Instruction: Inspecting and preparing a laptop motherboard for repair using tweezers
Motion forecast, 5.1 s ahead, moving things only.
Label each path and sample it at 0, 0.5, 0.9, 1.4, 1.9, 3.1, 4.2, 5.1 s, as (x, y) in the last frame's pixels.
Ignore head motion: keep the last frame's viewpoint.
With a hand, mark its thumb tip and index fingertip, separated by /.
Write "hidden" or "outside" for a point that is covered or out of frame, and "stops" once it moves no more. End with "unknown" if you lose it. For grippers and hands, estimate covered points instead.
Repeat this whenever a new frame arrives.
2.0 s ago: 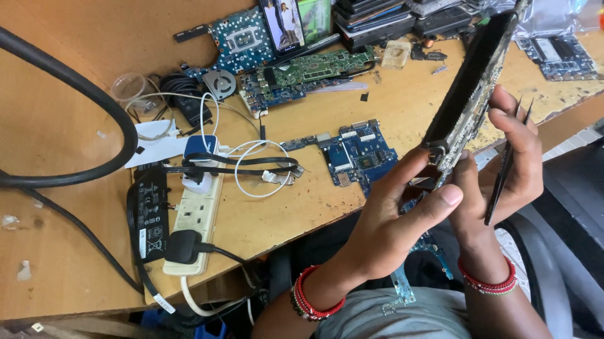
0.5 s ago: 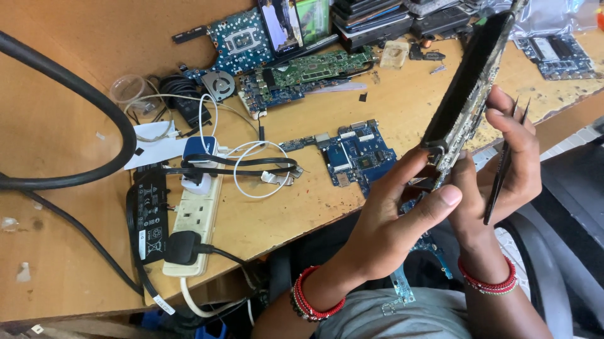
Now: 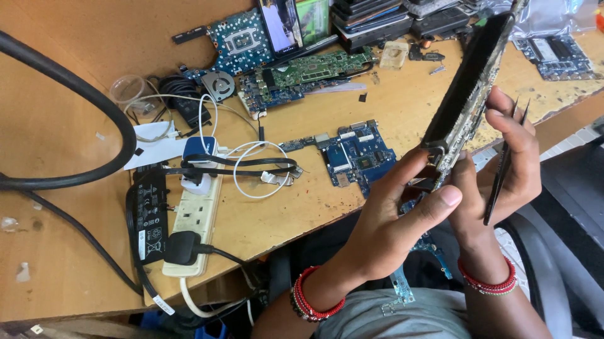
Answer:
large blue laptop motherboard with fan: (467, 111) (466, 110) (464, 110) (466, 110) (466, 106) (444, 96) (442, 97) (413, 93)
black tweezers: (503, 161) (502, 160) (500, 160) (501, 161) (514, 156) (499, 135) (492, 139) (498, 149)
left hand: (454, 190)/(464, 148) (454, 190)/(464, 146) (452, 189)/(462, 146) (454, 190)/(462, 145) (470, 202)/(475, 141) (423, 179)/(420, 101) (425, 169)/(426, 105) (323, 150)/(354, 124)
right hand: (463, 147)/(489, 118) (464, 146)/(487, 116) (463, 145)/(486, 114) (461, 148)/(486, 117) (471, 141)/(501, 102) (443, 134)/(481, 69) (434, 136)/(474, 71) (461, 132)/(486, 78)

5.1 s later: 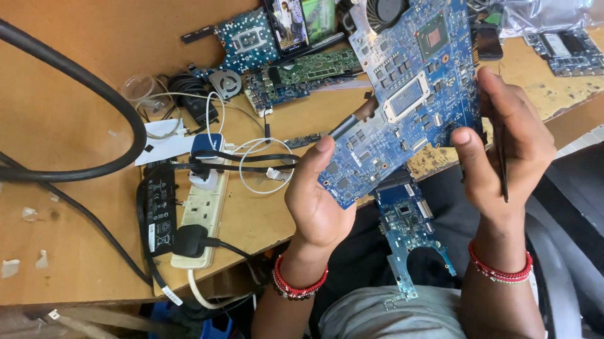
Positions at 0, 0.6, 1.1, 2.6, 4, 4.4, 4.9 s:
large blue laptop motherboard with fan: (414, 90) (420, 94) (421, 96) (450, 111) stops
black tweezers: (500, 146) (537, 138) (522, 139) (522, 142) (517, 141) stops
left hand: (326, 147)/(356, 121) (330, 149)/(371, 114) (332, 153)/(374, 116) (377, 171)/(417, 127) (385, 169)/(420, 124) stops
right hand: (463, 130)/(489, 75) (525, 122)/(538, 76) (506, 110)/(506, 80) (504, 107)/(505, 90) (498, 107)/(500, 91) stops

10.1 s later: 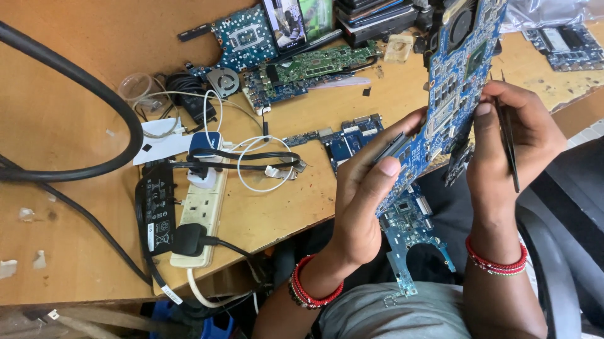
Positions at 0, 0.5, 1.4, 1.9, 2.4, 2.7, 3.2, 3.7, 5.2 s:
large blue laptop motherboard with fan: (444, 109) (442, 109) (447, 110) (448, 110) (448, 110) (447, 111) (434, 96) (406, 87) (263, 70)
black tweezers: (506, 132) (503, 131) (507, 133) (508, 133) (508, 133) (509, 134) (558, 154) (546, 155) (565, 175)
left hand: (393, 161)/(418, 117) (394, 160)/(417, 116) (396, 160)/(420, 117) (396, 159)/(421, 117) (396, 161)/(421, 116) (395, 160)/(420, 117) (343, 146)/(379, 117) (314, 143)/(354, 103) (184, 154)/(204, 103)
right hand: (487, 101)/(485, 89) (485, 101)/(483, 90) (486, 101)/(485, 92) (488, 102)/(487, 92) (487, 100)/(486, 92) (487, 100)/(486, 92) (549, 110)/(563, 88) (530, 111)/(539, 89) (564, 134)/(558, 99)

